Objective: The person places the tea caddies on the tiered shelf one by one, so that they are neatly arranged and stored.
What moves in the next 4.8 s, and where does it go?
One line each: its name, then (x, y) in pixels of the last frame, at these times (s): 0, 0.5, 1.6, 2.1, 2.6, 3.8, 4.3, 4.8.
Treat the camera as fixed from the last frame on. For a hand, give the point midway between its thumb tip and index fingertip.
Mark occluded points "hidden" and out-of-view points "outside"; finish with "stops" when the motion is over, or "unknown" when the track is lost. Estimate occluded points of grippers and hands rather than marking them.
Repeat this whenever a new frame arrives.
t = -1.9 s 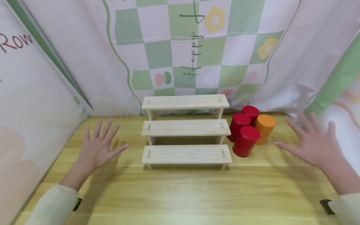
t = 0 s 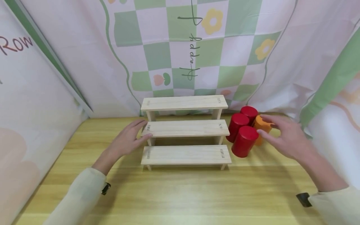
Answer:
red tea caddy: (245, 142) (245, 142) (247, 145) (250, 140) (249, 134) (247, 127) (233, 123) (216, 121)
right hand: (267, 124) (260, 131) (256, 136) (261, 129) (263, 121) (262, 113) (247, 110) (228, 108)

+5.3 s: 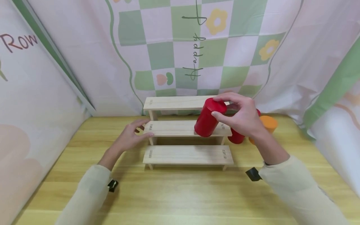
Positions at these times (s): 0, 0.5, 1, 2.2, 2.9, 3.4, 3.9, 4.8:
red tea caddy: (210, 117) (206, 117) (204, 116) (185, 116) (173, 117) (168, 115) (167, 116) (164, 116)
right hand: (221, 106) (217, 104) (216, 103) (194, 105) (179, 106) (174, 106) (171, 105) (168, 107)

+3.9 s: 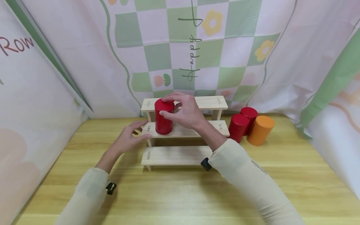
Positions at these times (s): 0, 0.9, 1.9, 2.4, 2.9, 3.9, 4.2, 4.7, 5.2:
right hand: (169, 106) (165, 108) (183, 104) (205, 110) (224, 112) (242, 109) (245, 114) (244, 117) (243, 120)

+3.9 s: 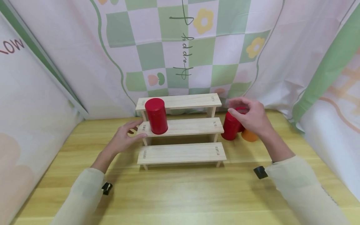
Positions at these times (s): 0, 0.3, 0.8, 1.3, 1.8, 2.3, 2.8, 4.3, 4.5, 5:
red tea caddy: (231, 127) (231, 127) (230, 126) (231, 126) (231, 126) (229, 128) (228, 128) (237, 114) (238, 113) (237, 110)
right hand: (235, 106) (239, 110) (238, 114) (237, 117) (236, 117) (235, 119) (236, 120) (247, 103) (249, 100) (249, 96)

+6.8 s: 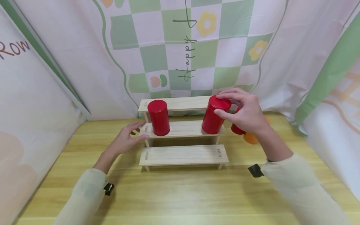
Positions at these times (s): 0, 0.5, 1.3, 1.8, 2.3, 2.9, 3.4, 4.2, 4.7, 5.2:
red tea caddy: (215, 115) (203, 115) (200, 115) stops
right hand: (224, 103) (210, 105) (206, 106) (205, 105) (205, 105) (209, 104) (234, 105) (263, 113) (264, 118) (264, 120)

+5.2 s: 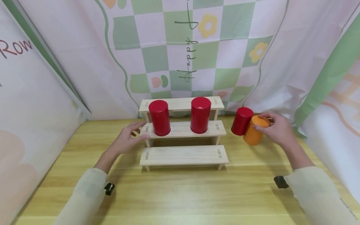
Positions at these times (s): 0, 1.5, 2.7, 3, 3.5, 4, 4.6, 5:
orange tea caddy: (256, 131) (253, 128) (244, 136) (240, 137) (229, 143) (223, 143) (216, 143) (208, 145)
right hand: (263, 122) (262, 117) (249, 123) (244, 127) (235, 131) (229, 132) (223, 132) (215, 134)

